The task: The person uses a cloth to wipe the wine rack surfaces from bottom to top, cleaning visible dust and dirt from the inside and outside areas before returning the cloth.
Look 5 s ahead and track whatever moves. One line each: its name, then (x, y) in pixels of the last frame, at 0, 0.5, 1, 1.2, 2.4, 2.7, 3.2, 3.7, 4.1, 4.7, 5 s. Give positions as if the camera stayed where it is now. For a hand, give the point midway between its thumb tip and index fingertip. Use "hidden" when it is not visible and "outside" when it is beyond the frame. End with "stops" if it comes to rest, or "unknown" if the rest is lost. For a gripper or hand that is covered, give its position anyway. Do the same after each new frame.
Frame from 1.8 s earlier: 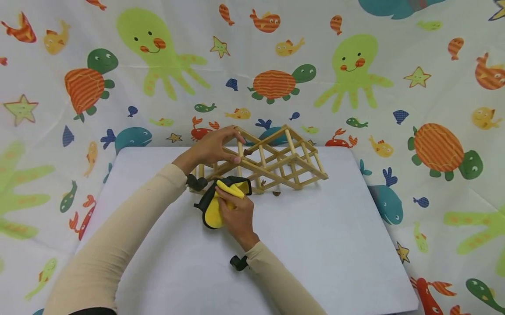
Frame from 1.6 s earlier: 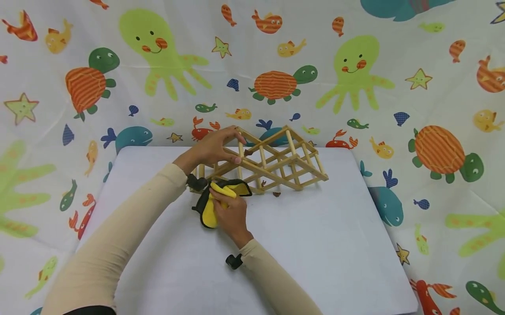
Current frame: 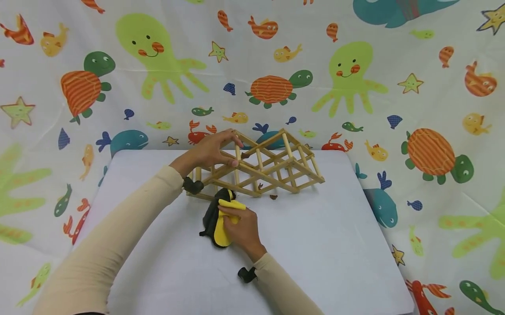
yellow and black cloth: (223, 218) (238, 191) (227, 192) (220, 191) (202, 205) (204, 203) (215, 208) (281, 185) (274, 185) (276, 188) (261, 192)
right hand: (217, 211) (232, 180) (222, 179) (216, 179) (188, 198) (193, 196) (207, 203) (273, 178) (270, 176) (268, 180) (248, 187)

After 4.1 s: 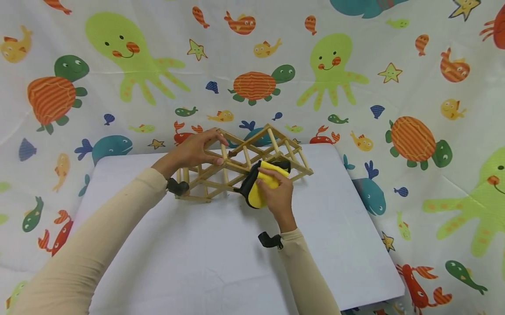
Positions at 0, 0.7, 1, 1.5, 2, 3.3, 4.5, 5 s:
yellow and black cloth: (261, 182) (263, 185) (249, 190) (234, 197) (225, 200) (222, 210) (276, 186) (280, 185)
right hand: (256, 173) (254, 178) (235, 186) (227, 187) (218, 192) (215, 201) (276, 176) (278, 175)

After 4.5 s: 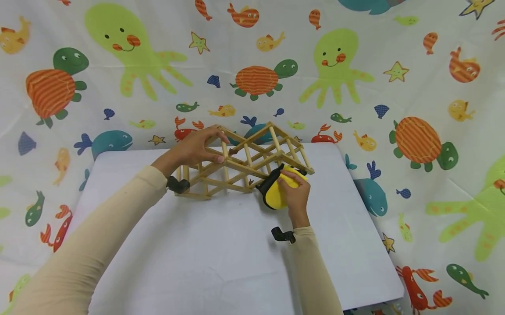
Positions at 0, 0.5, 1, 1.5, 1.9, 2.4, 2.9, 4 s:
yellow and black cloth: (279, 186) (282, 185) (275, 198) (257, 201) (252, 202) (251, 200) (256, 196) (290, 157)
right hand: (278, 176) (280, 175) (273, 188) (251, 190) (247, 190) (244, 189) (248, 188) (286, 142)

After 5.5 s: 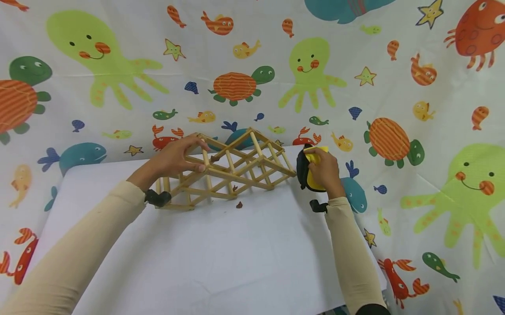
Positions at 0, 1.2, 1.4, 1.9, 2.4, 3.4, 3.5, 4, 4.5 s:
yellow and black cloth: (311, 168) (272, 135) (266, 135) (278, 144) (279, 146) (290, 156) (297, 154) (292, 150) (303, 159)
right hand: (303, 156) (264, 131) (258, 130) (273, 138) (273, 144) (284, 153) (290, 149) (285, 147) (293, 152)

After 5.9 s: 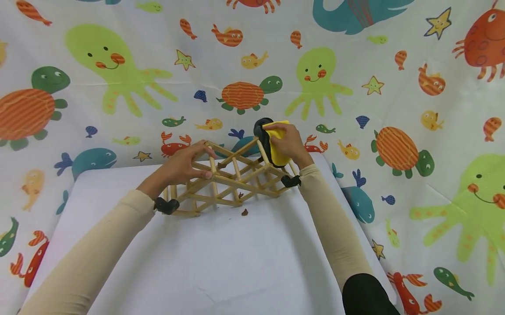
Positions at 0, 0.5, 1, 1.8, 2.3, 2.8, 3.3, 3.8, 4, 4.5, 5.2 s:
yellow and black cloth: (272, 143) (282, 139) (285, 150) (288, 135) (286, 149) (262, 127) (238, 148) (233, 158) (233, 158) (235, 161) (239, 152)
right hand: (263, 133) (273, 128) (278, 141) (280, 124) (275, 137) (252, 117) (229, 142) (223, 155) (227, 158) (225, 155) (231, 148)

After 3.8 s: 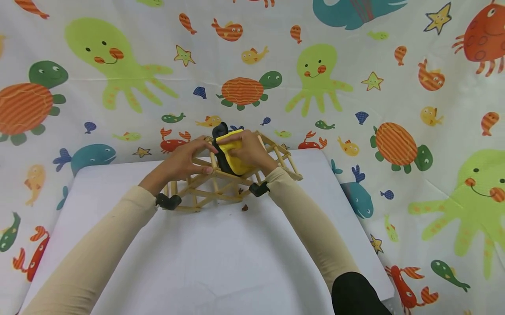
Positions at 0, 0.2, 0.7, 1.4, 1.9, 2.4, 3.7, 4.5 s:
yellow and black cloth: (231, 151) (231, 151) (233, 154) (237, 146) (236, 155) (239, 150) (285, 137) (281, 148)
right hand: (221, 148) (225, 152) (223, 149) (229, 142) (232, 157) (233, 145) (279, 126) (270, 136)

